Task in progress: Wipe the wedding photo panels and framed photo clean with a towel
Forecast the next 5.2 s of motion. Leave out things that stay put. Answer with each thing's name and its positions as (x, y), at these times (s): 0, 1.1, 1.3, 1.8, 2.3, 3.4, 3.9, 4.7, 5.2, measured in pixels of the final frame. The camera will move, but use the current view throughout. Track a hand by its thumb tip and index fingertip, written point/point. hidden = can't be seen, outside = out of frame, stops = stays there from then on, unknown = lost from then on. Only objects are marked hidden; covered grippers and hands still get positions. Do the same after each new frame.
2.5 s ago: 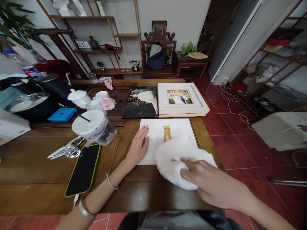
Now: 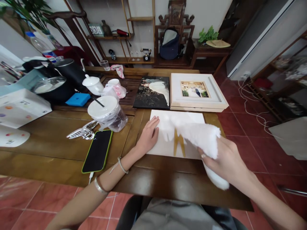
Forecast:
white fluffy towel: (204, 142) (208, 149) (202, 122) (182, 120) (221, 131) (202, 140) (211, 118) (196, 157) (189, 119)
left hand: (158, 127)/(162, 120) (160, 129)/(165, 123) stops
right hand: (204, 150)/(198, 149) (224, 159)/(213, 159) (209, 131)/(206, 132) (180, 121)/(175, 118) (222, 128)/(217, 129) (214, 163)/(202, 158) (215, 138)/(213, 143) (213, 178)/(203, 174) (198, 134)/(189, 133)

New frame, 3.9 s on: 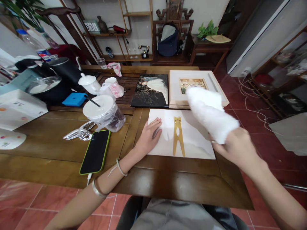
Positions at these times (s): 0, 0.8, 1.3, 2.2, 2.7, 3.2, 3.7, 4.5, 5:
white fluffy towel: (211, 116) (196, 157) (189, 118) (204, 128) (189, 128) (186, 126) (184, 125) (199, 159) (170, 120)
right hand: (215, 137)/(214, 143) (214, 178)/(203, 174) (198, 133)/(189, 132) (217, 143)/(215, 148) (192, 147)/(177, 143) unknown

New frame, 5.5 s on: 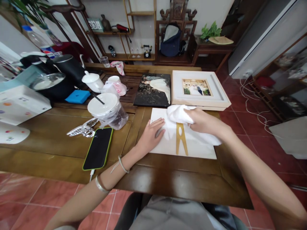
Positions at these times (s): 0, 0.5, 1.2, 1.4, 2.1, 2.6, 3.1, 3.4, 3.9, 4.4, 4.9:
white fluffy towel: (187, 120) (228, 126) (210, 148) (213, 164) (196, 125) (205, 159) (196, 124) (190, 123) (193, 160) (191, 127) (189, 160)
right hand: (193, 123)/(185, 121) (235, 134)/(232, 135) (224, 172)/(208, 167) (238, 181)/(219, 172) (195, 134)/(187, 131) (219, 180)/(204, 174) (200, 137)/(197, 138) (186, 132)/(181, 131) (208, 188)/(196, 190) (192, 137)/(185, 134) (200, 185)/(189, 187)

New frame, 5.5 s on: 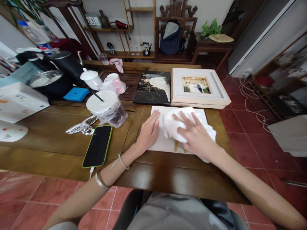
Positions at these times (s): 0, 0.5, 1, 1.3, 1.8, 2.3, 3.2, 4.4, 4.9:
white fluffy towel: (185, 127) (180, 146) (178, 129) (176, 118) (206, 120) (217, 124) hidden hidden (194, 126)
left hand: (159, 121)/(162, 114) (161, 123)/(165, 118) (160, 125)/(165, 119) (157, 125)/(167, 119) (157, 125)/(165, 120) (157, 124)/(164, 118) stops
right hand: (184, 138)/(176, 135) (186, 171)/(175, 173) unknown

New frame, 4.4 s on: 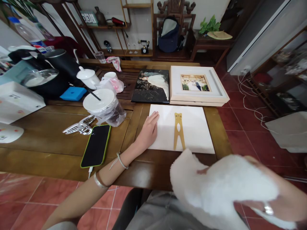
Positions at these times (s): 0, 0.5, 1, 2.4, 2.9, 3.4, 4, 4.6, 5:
white fluffy towel: hidden (194, 124) (195, 147) (185, 132) (183, 123) (185, 136) (175, 121) (196, 134) (164, 113)
left hand: (157, 123)/(162, 116) (156, 123)/(162, 116) (157, 123)/(162, 116) (157, 123)/(162, 116) (156, 124)/(162, 115) (157, 123)/(162, 115) (151, 116)/(155, 111) (162, 126)/(163, 117) (162, 126)/(164, 120)

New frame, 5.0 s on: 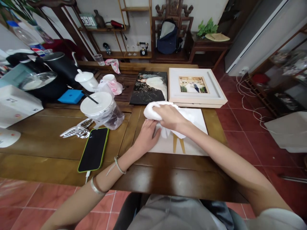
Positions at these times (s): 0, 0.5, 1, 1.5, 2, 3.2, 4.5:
white fluffy towel: (162, 115) (205, 121) (209, 121) (199, 131) (232, 159) hidden (208, 152)
right hand: (165, 118)/(157, 115) (210, 122)/(205, 122) (211, 131)/(201, 131) (206, 148)/(195, 149) (246, 162)/(233, 163) unknown

